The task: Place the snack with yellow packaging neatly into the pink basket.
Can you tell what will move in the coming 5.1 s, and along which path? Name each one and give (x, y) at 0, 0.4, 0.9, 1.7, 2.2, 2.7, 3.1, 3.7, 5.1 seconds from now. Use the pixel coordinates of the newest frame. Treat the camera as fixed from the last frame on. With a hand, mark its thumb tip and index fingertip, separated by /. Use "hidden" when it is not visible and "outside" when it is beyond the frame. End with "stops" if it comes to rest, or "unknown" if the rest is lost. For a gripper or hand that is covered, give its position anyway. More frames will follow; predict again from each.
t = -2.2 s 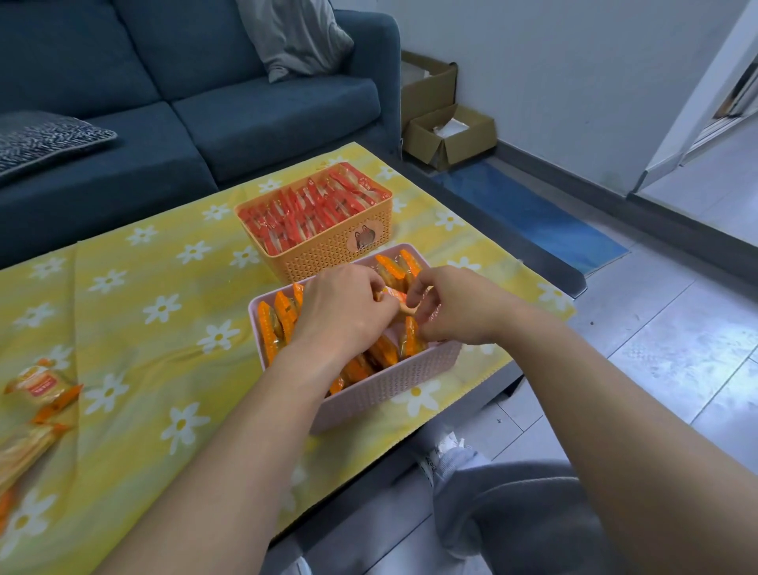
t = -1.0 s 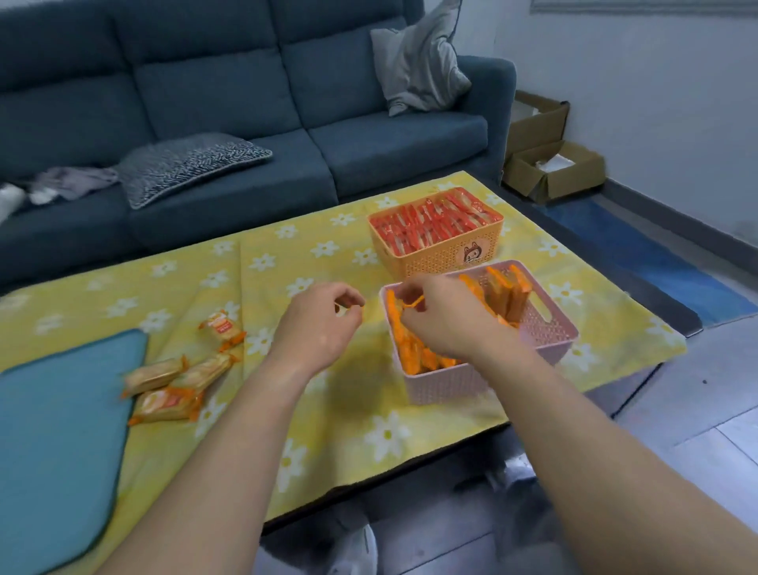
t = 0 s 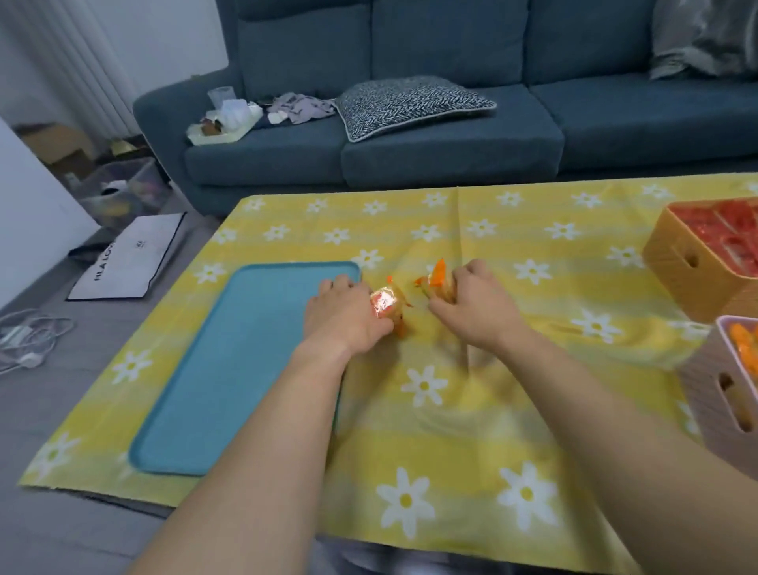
yellow wrapped snack: (436, 280) (436, 274) (695, 263) hidden hidden hidden outside outside outside
yellow wrapped snack: (443, 292) (441, 286) (755, 270) outside outside outside hidden hidden hidden
yellow wrapped snack: (385, 301) (393, 291) (708, 263) outside outside outside outside outside outside
yellow wrapped snack: (446, 320) (527, 322) (677, 324) outside outside outside outside outside hidden
left hand: (388, 320)/(366, 301) (404, 313)/(383, 301) (741, 258)/(701, 273) outside outside outside outside outside outside
right hand: (430, 302)/(449, 293) (435, 299)/(452, 280) (730, 266)/(719, 250) outside outside outside outside outside outside

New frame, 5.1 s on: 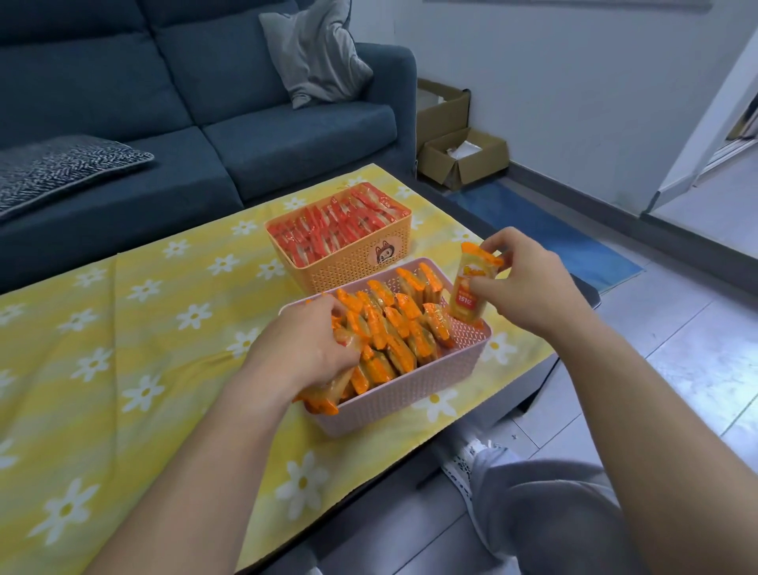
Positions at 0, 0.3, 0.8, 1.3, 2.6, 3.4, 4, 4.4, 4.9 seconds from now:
pink plastic basket: (385, 350) (385, 350) (385, 350) (385, 350) (385, 350) (385, 350) (382, 349) (342, 341) (99, 414)
yellow wrapped snack: (471, 285) (465, 298) (469, 295) (439, 320) hidden hidden hidden hidden hidden
yellow wrapped snack: (332, 377) hidden hidden hidden (499, 271) (460, 320) hidden hidden hidden
left hand: (360, 348)/(343, 308) (401, 288)/(424, 299) (424, 306)/(433, 304) (420, 302)/(432, 300) (456, 327)/(466, 295) (425, 319)/(439, 308) (323, 324)/(279, 329) (280, 335)/(282, 348) outside
right hand: (464, 272)/(477, 246) (486, 284)/(459, 268) (496, 259)/(475, 276) (452, 317)/(445, 291) (509, 251)/(509, 235) (461, 313)/(437, 300) (440, 298)/(456, 279) (416, 301)/(429, 285) (141, 363)/(162, 371)

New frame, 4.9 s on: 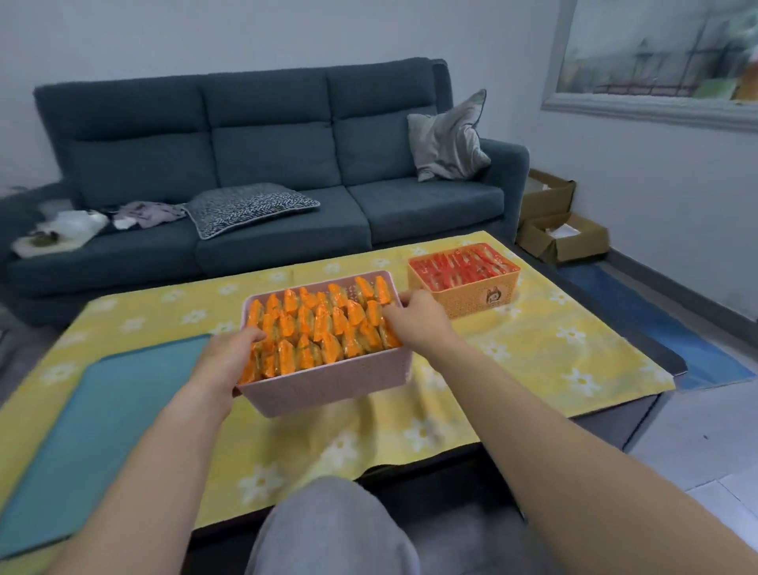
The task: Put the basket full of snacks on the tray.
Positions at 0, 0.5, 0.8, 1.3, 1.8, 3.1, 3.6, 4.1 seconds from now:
pink plastic basket: (323, 344) (164, 374) (143, 382) (151, 372) (139, 368) stops
orange basket of red snacks: (464, 279) (464, 279) (464, 279) (464, 279) (464, 279) (451, 298) (308, 330) (119, 453)
left hand: (267, 328)/(265, 340) (67, 367)/(67, 374) (51, 374)/(45, 382) (84, 361)/(55, 358) (265, 321)/(258, 314) (406, 294)/(413, 295) (214, 334)/(213, 338) outside
right hand: (385, 308)/(384, 319) (214, 332)/(215, 344) (175, 350)/(181, 359) (189, 344)/(202, 340) (340, 313)/(351, 297) (490, 259)/(496, 269) (369, 293)/(367, 307) (170, 402)/(173, 421)

